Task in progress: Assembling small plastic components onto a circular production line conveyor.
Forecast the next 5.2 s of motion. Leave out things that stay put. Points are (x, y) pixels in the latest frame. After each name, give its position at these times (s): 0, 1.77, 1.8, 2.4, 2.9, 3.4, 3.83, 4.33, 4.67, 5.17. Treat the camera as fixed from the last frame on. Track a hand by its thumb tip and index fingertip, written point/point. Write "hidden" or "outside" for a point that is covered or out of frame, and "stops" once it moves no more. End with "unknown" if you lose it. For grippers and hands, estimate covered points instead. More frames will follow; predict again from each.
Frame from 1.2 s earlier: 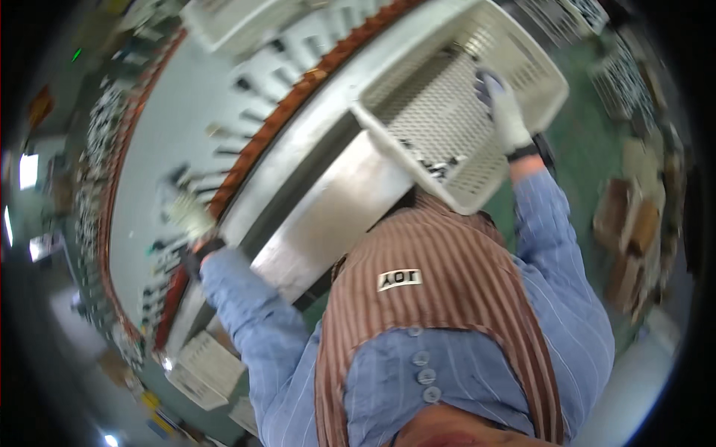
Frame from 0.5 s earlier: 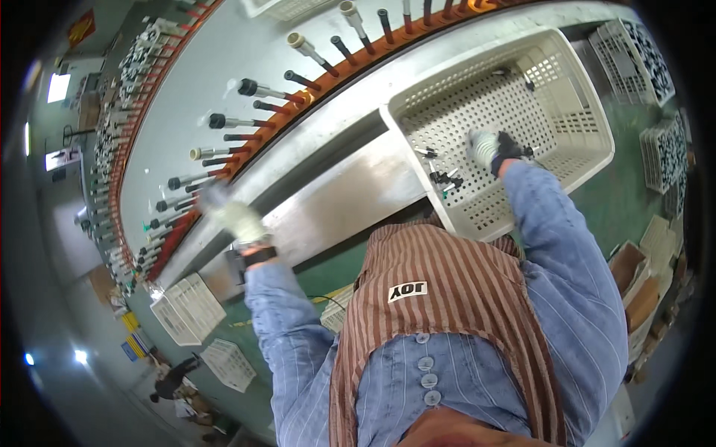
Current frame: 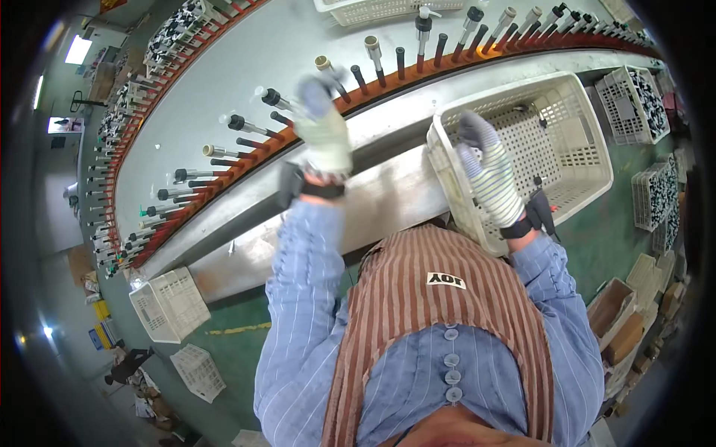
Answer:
black and white pump head: (468, 132) (334, 46) (330, 48) (280, 96) (248, 125) (248, 125) hidden hidden hidden hidden
black and white pump head: hidden (439, 185) (439, 185) (435, 187) (450, 160) (401, 194) (327, 66) (256, 133) (222, 154) hidden
black and white pump head: hidden hidden hidden hidden hidden hidden (447, 186) (447, 21) (379, 35) (299, 67)
left hand: (311, 80)/(337, 87) (330, 36)/(342, 37) (324, 34)/(343, 36) (276, 77)/(293, 88) (383, 174)/(391, 171) (423, 205)/(413, 179) (315, 63)/(333, 68) (249, 123)/(265, 128) (214, 147)/(232, 148) (179, 179)/(174, 176)
right hand: (464, 149)/(466, 116) (458, 193)/(457, 182) (453, 204)/(453, 191) (436, 187)/(434, 177) (455, 176)/(453, 179) (419, 208)/(417, 200) (436, 189)/(431, 182) (458, 22)/(449, 26) (370, 37)/(378, 39) (436, 219)/(432, 211)

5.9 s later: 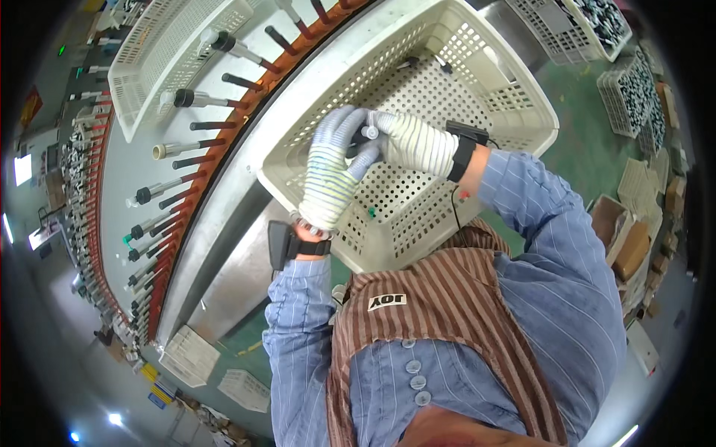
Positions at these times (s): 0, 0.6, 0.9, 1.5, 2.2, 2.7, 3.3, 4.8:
white perforated basket, nearly empty: (408, 129) (408, 129) (408, 129) (408, 129) (408, 129) (426, 137) (394, 128) (394, 128)
black and white pump head: (365, 132) (186, 140) (207, 77) (249, 47) (249, 47) hidden hidden hidden
black and white pump head: (409, 63) (385, 94) (372, 111) (346, 148) (252, 13) (190, 78) (178, 134) hidden
black and white pump head: (460, 142) (460, 142) (460, 142) (460, 142) (460, 142) (460, 142) (459, 150) (308, 117)
black and white pump head: (446, 67) (446, 67) (446, 67) (446, 67) (446, 67) (446, 67) (446, 67) (378, 119)
left hand: (374, 149)/(358, 115) (186, 131)/(184, 129) (193, 75)/(212, 77) (321, 144)/(332, 143) (226, 15)/(241, 18) (172, 75)/(198, 66) (161, 135)/(181, 127) (310, 112)/(316, 111)
right hand: (369, 116)/(354, 126) (414, 82)/(412, 76) (409, 92)/(414, 89) (389, 142)/(370, 123) (509, 182)/(517, 168) (545, 134)/(550, 121) (450, 151)/(454, 151) (370, 134)/(367, 120)

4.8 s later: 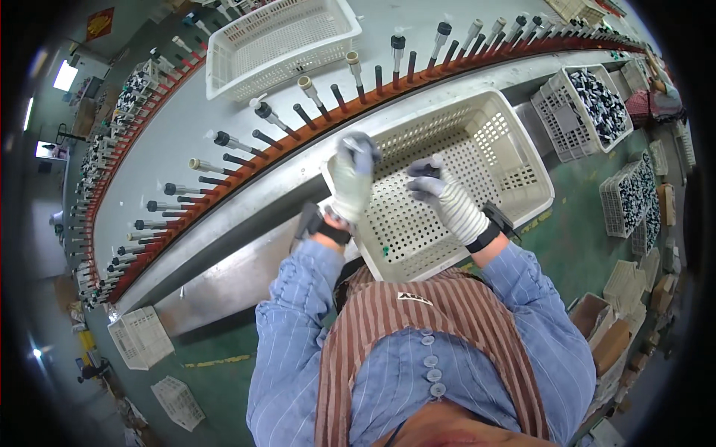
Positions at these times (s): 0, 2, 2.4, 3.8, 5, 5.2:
white perforated basket, nearly empty: (442, 184) (429, 192) (460, 188) (512, 327) stops
white basket full of pump parts: (584, 111) (584, 111) (584, 111) (595, 110) (561, 123) (563, 129)
black and white pump head: (426, 172) (348, 52) hidden hidden hidden hidden
left hand: (365, 143)/(370, 143) (351, 212)/(344, 204) (378, 229)/(365, 193) (556, 101)/(564, 106) (498, 158)/(502, 140) (501, 165)/(507, 149)
right hand: (418, 186)/(417, 170) (346, 61)/(349, 54) (442, 271)/(445, 262) (465, 285)/(460, 288) (560, 149)/(564, 136) (560, 154)/(559, 139)

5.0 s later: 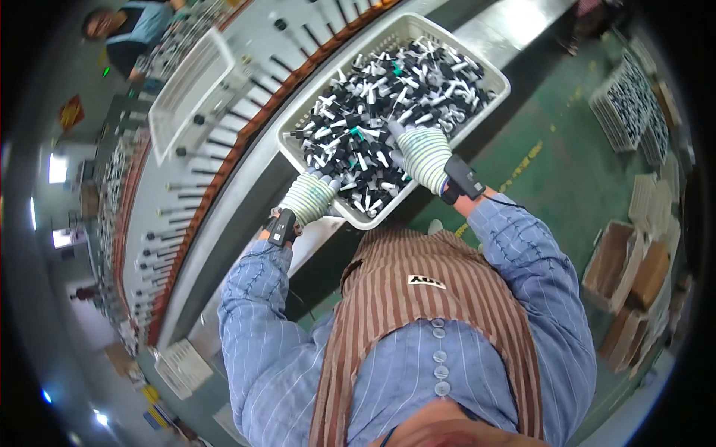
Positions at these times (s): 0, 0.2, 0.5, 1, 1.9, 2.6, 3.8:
white basket full of pump parts: (392, 117) (394, 123) (392, 146) stops
black and white pump head: hidden hidden hidden hidden (155, 249) (141, 262) hidden
black and white pump head: hidden hidden hidden hidden (249, 247) (209, 235) (151, 248)
left hand: (337, 204)/(333, 183) (336, 213)/(336, 192) (375, 130)/(370, 127) (376, 150)/(371, 150) (160, 248)/(160, 246) (147, 261)/(138, 265) (149, 243)/(152, 241)
right hand: (398, 150)/(396, 132) (401, 156)/(393, 139) (425, 139)/(415, 140) (377, 123)/(374, 122) (237, 234)/(242, 239) (203, 220)/(200, 223) (391, 142)/(384, 138)

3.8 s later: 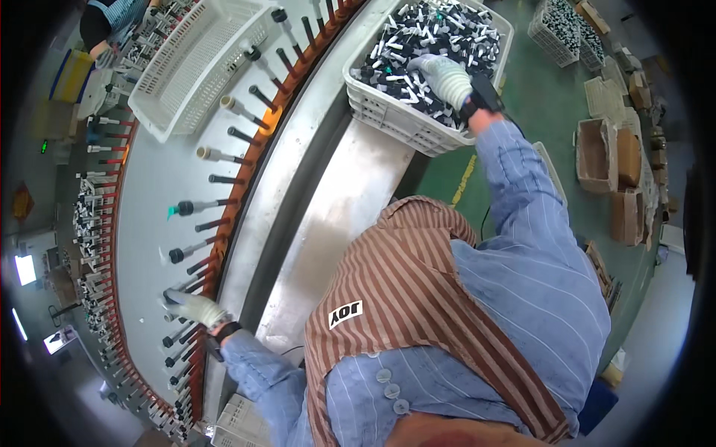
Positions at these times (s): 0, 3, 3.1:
left hand: (167, 292)/(167, 288) (228, 234)/(222, 235) (249, 210)/(242, 207)
right hand: (422, 67)/(411, 66) (443, 49)/(440, 42) (448, 48)/(445, 39)

